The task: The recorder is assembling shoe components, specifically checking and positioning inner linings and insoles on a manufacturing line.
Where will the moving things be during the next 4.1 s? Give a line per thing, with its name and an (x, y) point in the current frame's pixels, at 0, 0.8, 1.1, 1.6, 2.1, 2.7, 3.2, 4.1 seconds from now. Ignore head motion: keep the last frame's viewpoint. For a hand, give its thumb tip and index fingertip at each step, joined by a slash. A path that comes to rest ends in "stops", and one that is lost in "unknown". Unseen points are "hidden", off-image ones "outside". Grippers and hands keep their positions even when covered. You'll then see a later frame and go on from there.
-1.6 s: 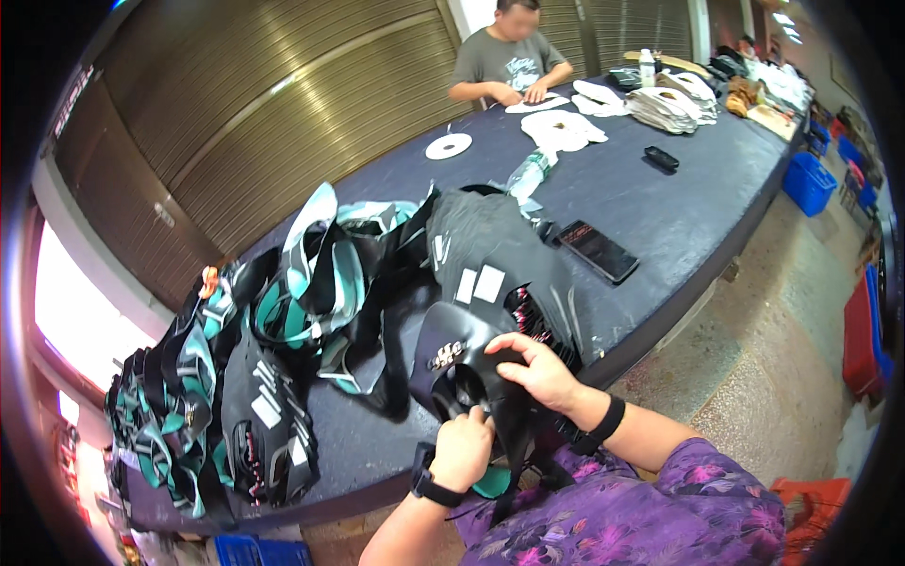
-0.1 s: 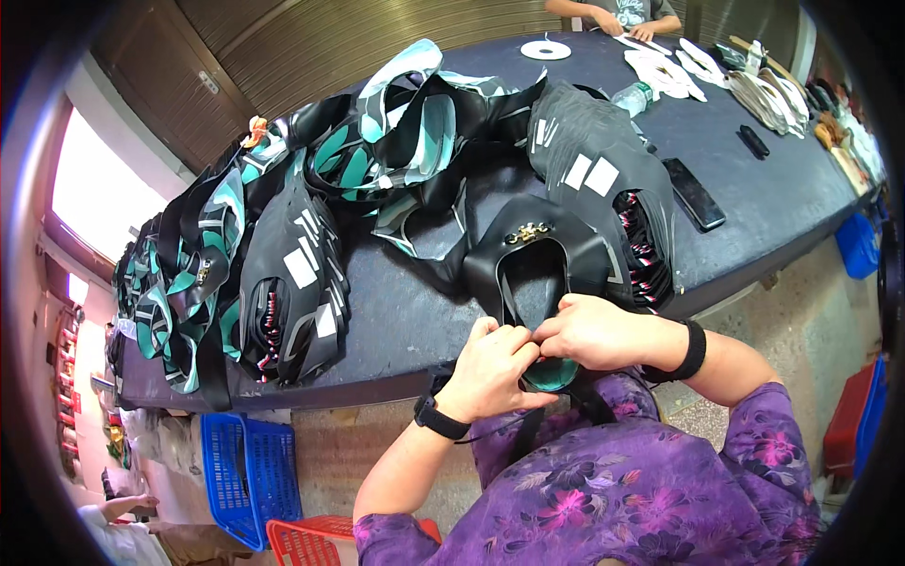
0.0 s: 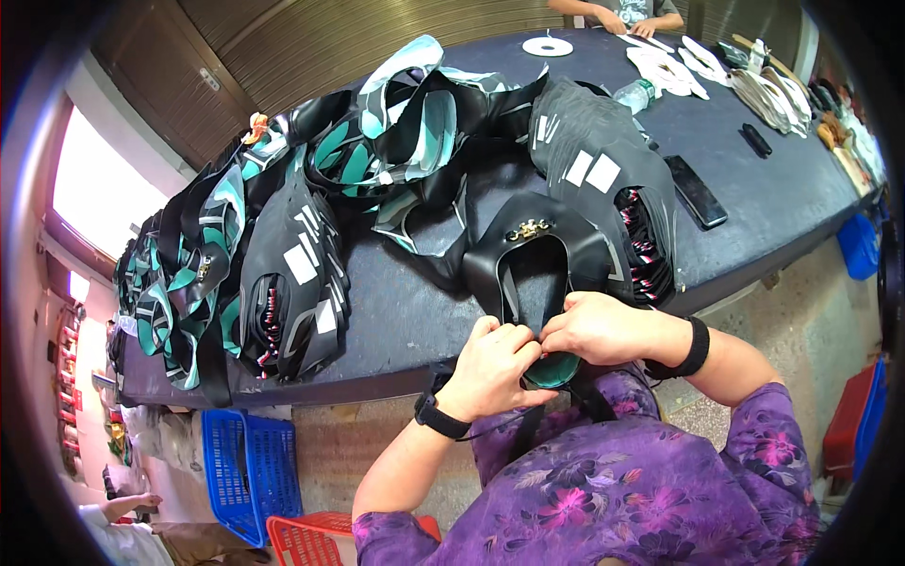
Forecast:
black shoe upper with gold buckle: (537, 277) (539, 277) (540, 277) (540, 275) (541, 273) (539, 278) (538, 280) (550, 328)
left hand: (546, 395)/(537, 356) (545, 374)/(539, 346) (539, 368)/(535, 343) (537, 368)/(533, 345) (542, 368)/(537, 349) (550, 375)/(543, 359) (555, 382)/(534, 362) (527, 411)/(503, 409)
right hand: (564, 357)/(550, 353) (572, 370)/(553, 337) (569, 368)/(550, 334) (567, 370)/(548, 336) (568, 371)/(551, 337) (567, 378)/(569, 344) (561, 370)/(555, 341) (563, 323)/(535, 328)

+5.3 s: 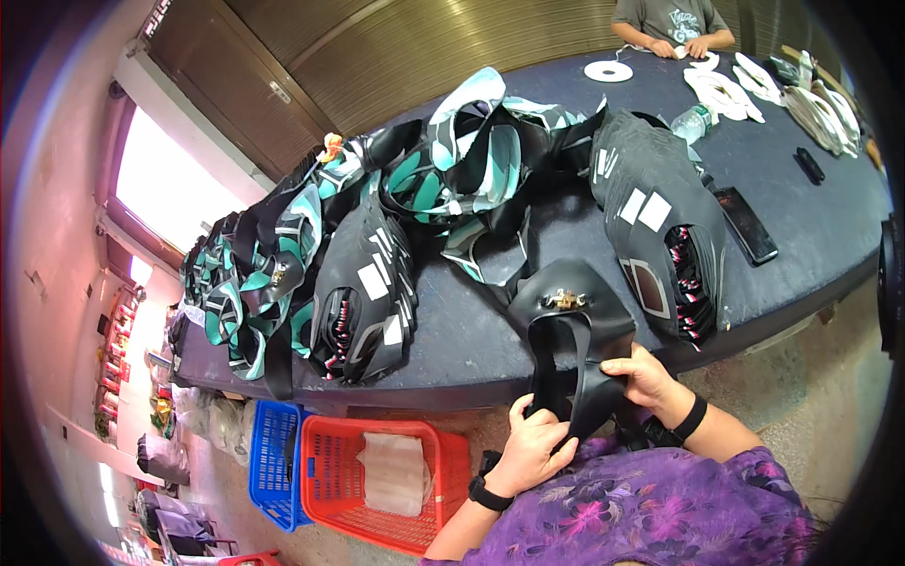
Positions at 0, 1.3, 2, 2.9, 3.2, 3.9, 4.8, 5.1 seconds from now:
black shoe upper with gold buckle: (571, 342) (562, 369) (549, 382) (560, 427) (554, 425) (574, 418) (588, 432) (594, 439)
left hand: (574, 439)/(565, 435) (533, 299)/(534, 280) (513, 414)/(506, 389) (528, 398)/(520, 396) (498, 381)/(495, 380) (510, 426)/(517, 409) (559, 454)/(560, 446) (566, 456)/(563, 460)
right hand: (601, 362)/(589, 336) (592, 373)/(580, 330) (613, 391)/(583, 377) (604, 456)/(563, 473) (609, 452)/(574, 460) (636, 445)/(608, 439) (603, 459)/(586, 409) (595, 426)/(594, 416)

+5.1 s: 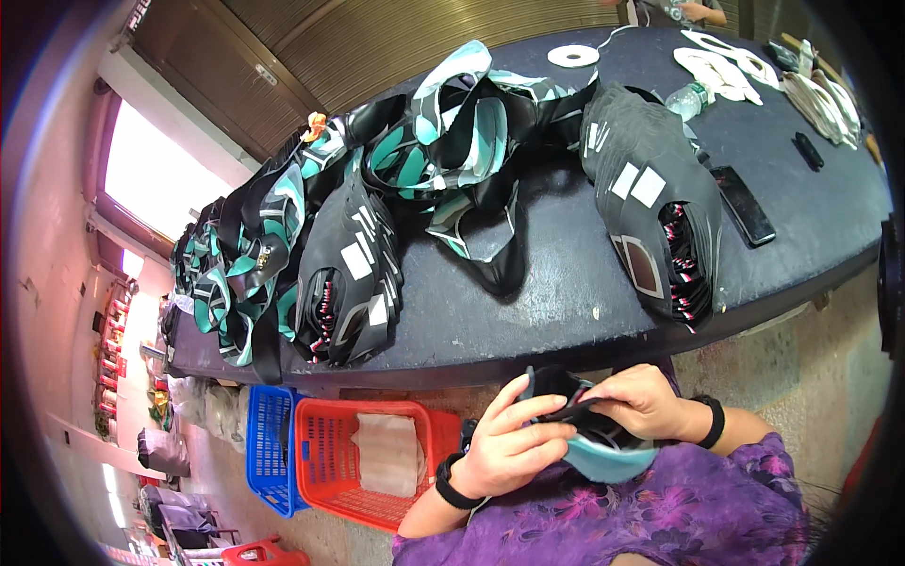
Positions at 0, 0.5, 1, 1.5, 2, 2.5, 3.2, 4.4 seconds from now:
black shoe upper with gold buckle: (587, 424) (582, 401) (537, 267) (531, 270) (521, 298) (542, 300) (566, 305) (567, 318)
left hand: (557, 443)/(554, 447) (533, 392)/(530, 379) (450, 222)/(455, 221) (452, 238)/(437, 226) (505, 367)/(538, 346) (516, 332)/(562, 316) (537, 341)/(549, 314) (530, 342)/(539, 324)
right hand: (588, 410)/(586, 400) (645, 405)/(608, 383) (617, 393)/(584, 340) (633, 323)/(629, 308) (582, 410)/(592, 370) (595, 418)/(613, 382) (624, 396)/(642, 383) (624, 415)/(626, 398)

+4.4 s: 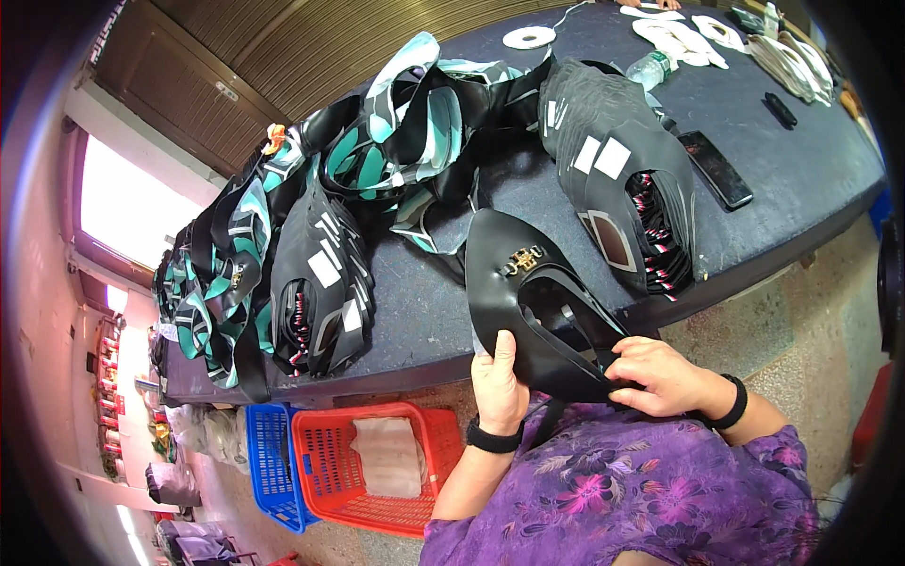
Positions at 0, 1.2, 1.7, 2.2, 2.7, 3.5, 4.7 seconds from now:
black shoe upper with gold buckle: (540, 304) (578, 390) (597, 416) (611, 440) (604, 403) (550, 362) (555, 299)
left hand: (505, 333)/(513, 313) (511, 427)/(562, 408) (539, 452)/(601, 446) (567, 485)/(613, 488) (525, 451)/(577, 442) (503, 373)/(517, 352) (474, 300)/(482, 275)
right hand: (612, 398)/(612, 380) (684, 328)/(621, 346) (640, 436)/(605, 398) (606, 386)/(610, 375) (629, 394)/(591, 334) (678, 299)/(602, 271) (617, 252)/(595, 247)

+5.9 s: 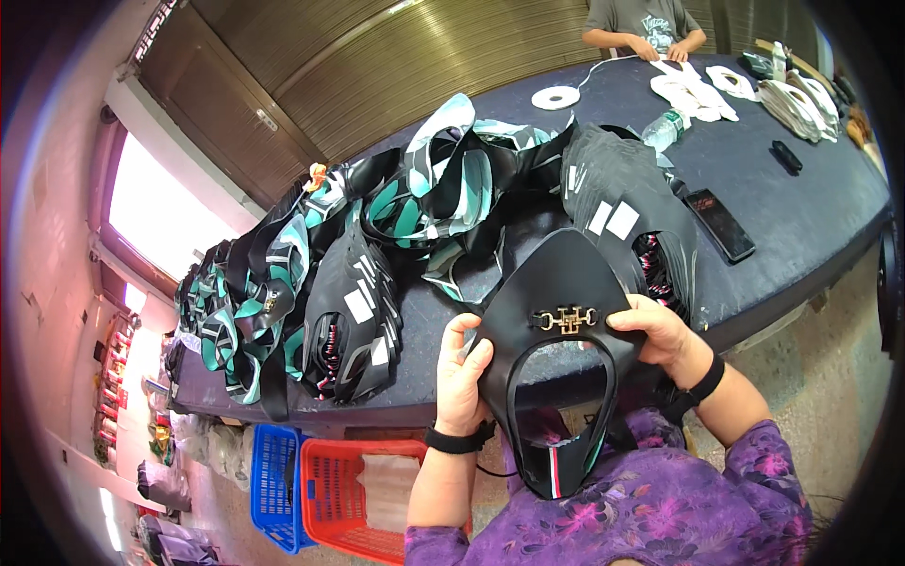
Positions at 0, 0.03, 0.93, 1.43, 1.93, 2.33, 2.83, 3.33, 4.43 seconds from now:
black shoe upper with gold buckle: (561, 351) (562, 350) (565, 347) (556, 370) (518, 338) (520, 347) (522, 342) (519, 347) (516, 332)
left hand: (487, 344)/(472, 316) (488, 343)/(473, 315) (528, 324)/(541, 310) (495, 423)/(516, 407) (508, 377)/(516, 354) (495, 394)/(488, 357) (506, 395)/(504, 364) (480, 389)/(497, 370) (459, 406)/(459, 397)
right hand: (611, 319)/(584, 306) (611, 317)/(584, 308) (610, 301)/(570, 288) (621, 328)/(588, 314) (604, 382)/(580, 343) (552, 397)/(530, 360) (531, 381)/(516, 359) (548, 395)/(518, 377) (494, 409)/(475, 370)

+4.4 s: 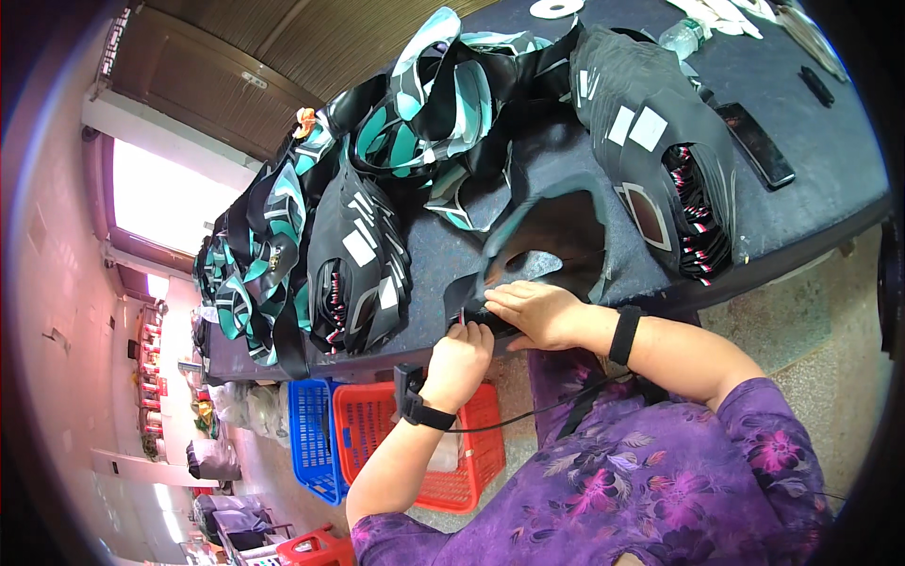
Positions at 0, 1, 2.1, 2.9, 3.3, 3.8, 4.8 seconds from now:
black shoe upper with gold buckle: (534, 262) (539, 258) (501, 247) (538, 303) (557, 285) (538, 266) (503, 300)
left hand: (476, 348)/(477, 339) (500, 333)/(492, 335) (495, 351)/(501, 334) (529, 334)/(513, 288) (530, 347)/(548, 316) (551, 343)/(552, 292) (508, 326)/(487, 313)
right hand: (515, 350)/(491, 307) (513, 320)/(510, 311) (527, 333)/(528, 327) (604, 365)/(582, 339) (621, 321)/(604, 293) (609, 314)/(570, 282) (566, 320)/(569, 297)

